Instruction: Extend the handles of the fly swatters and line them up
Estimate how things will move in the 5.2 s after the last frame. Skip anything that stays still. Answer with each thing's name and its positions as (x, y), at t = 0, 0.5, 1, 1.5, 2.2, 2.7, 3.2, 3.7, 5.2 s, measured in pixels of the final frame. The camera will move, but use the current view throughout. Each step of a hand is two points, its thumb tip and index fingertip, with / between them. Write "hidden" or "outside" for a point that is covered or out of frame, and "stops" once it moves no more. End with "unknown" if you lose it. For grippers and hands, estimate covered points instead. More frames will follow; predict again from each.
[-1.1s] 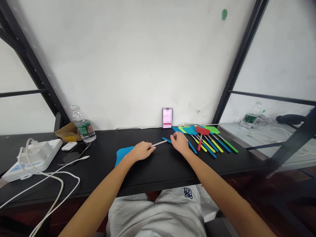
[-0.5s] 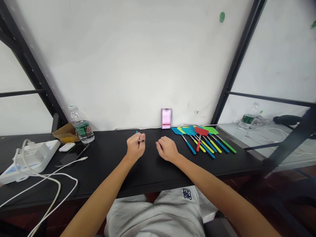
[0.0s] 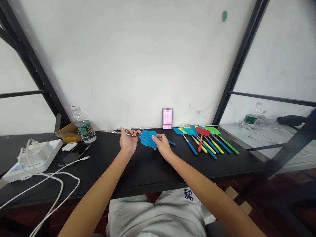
blue fly swatter head: (149, 138) (156, 138) (156, 137) (158, 137) (160, 135) (165, 138) (158, 147) (156, 149) (156, 149)
silver telescopic swatter rod: (121, 133) (128, 134) (127, 134) (128, 135) (124, 134) (128, 135) (144, 136) (152, 141) (150, 142)
left hand: (119, 126)/(131, 134) (146, 131)/(143, 140) (148, 132)/(139, 141) (150, 132)/(142, 141) (144, 130)/(136, 138) (147, 138)/(139, 143) (149, 140)/(142, 147) (151, 146)/(144, 153) (153, 143)/(152, 146)
right hand: (153, 136)/(156, 135) (158, 133)/(157, 135) (158, 133)/(157, 135) (160, 132)/(160, 134) (165, 129)/(169, 133) (168, 132)/(172, 136) (164, 142)/(168, 145) (163, 140)/(164, 132) (157, 139)/(156, 140)

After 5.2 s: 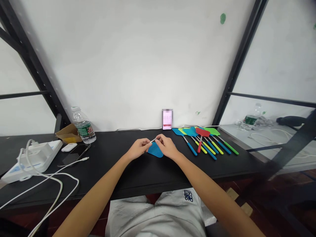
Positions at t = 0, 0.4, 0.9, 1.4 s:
silver telescopic swatter rod: (150, 142) (144, 143) (143, 145) (135, 140)
blue swatter handle grip: hidden hidden (168, 142) (160, 138)
left hand: (153, 144)/(151, 147) (147, 144)/(146, 147) (146, 147)/(145, 147) (137, 132)/(138, 135)
right hand: (157, 140)/(156, 140) (163, 138)/(163, 141) (169, 143)/(170, 142) (162, 140)/(161, 140)

